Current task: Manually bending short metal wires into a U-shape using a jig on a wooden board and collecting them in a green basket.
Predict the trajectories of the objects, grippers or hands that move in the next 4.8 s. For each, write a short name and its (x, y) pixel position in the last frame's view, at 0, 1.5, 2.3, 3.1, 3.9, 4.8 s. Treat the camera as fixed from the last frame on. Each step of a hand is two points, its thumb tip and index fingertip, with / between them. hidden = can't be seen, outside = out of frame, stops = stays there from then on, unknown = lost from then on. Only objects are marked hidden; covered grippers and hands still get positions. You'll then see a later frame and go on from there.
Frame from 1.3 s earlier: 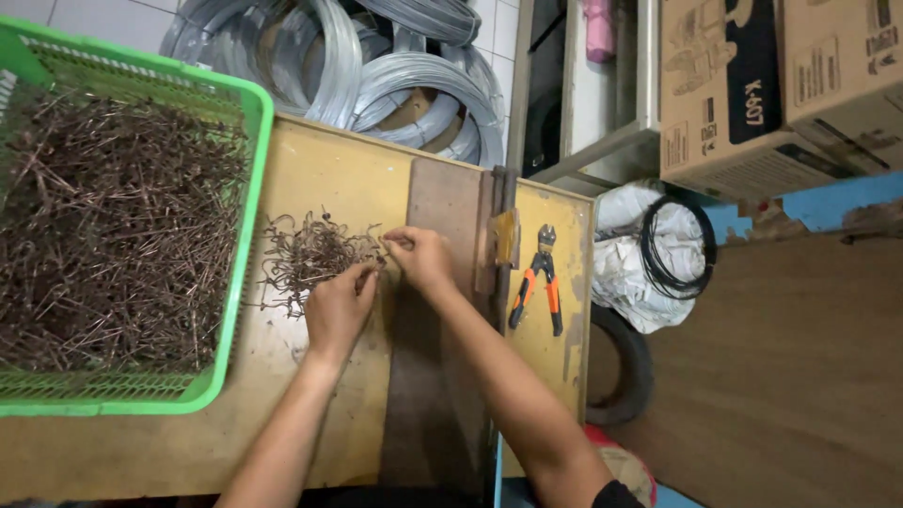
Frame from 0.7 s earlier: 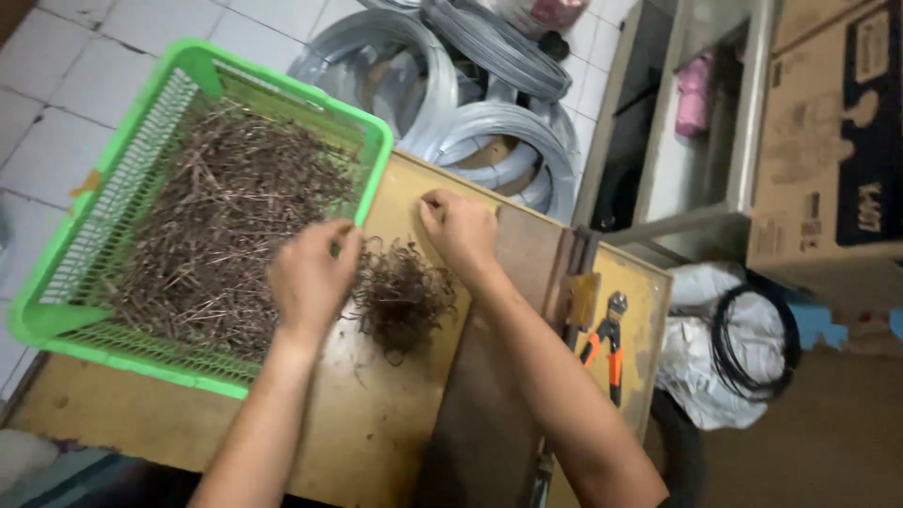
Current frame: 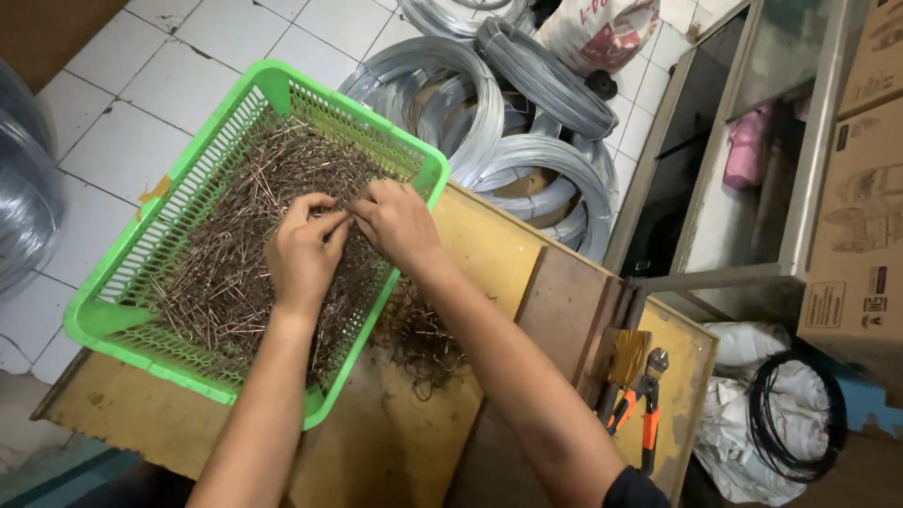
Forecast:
short copper-colored wire: (347, 213) (485, 248) (580, 393) (594, 356) (596, 351) (612, 357)
metal bending jig lever: outside outside outside outside (602, 491) (608, 494)
left hand: (345, 223)/(346, 218) (489, 253)/(483, 242) (574, 404)/(580, 387) (572, 352)/(577, 346) (579, 350)/(581, 345) (603, 359)/(603, 354)
right hand: (355, 215)/(364, 218) (501, 255)/(500, 255) (604, 391)/(597, 390) (624, 434)/(621, 435) (615, 492)/(627, 500) (620, 494)/(630, 503)

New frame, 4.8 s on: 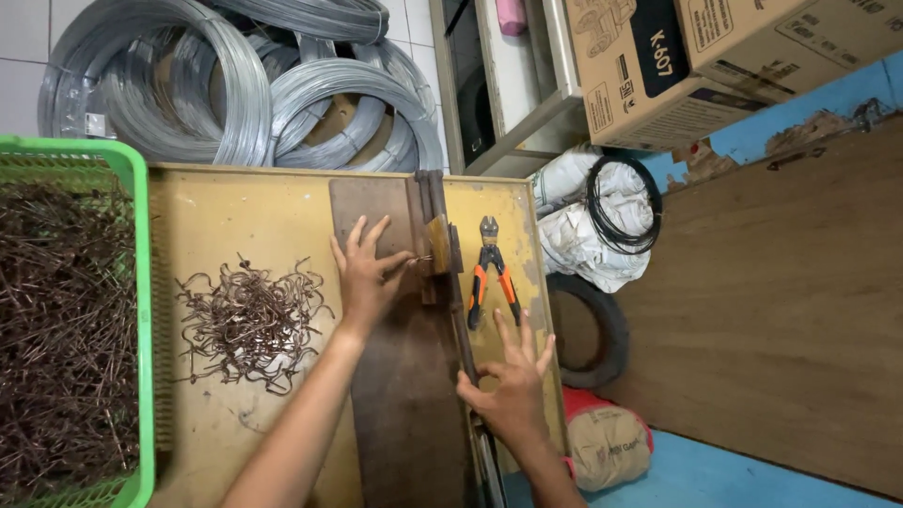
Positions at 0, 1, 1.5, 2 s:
right hand: (463, 379)/(474, 381) (459, 379)/(470, 383) (457, 376)/(475, 386) (457, 411)/(447, 401)

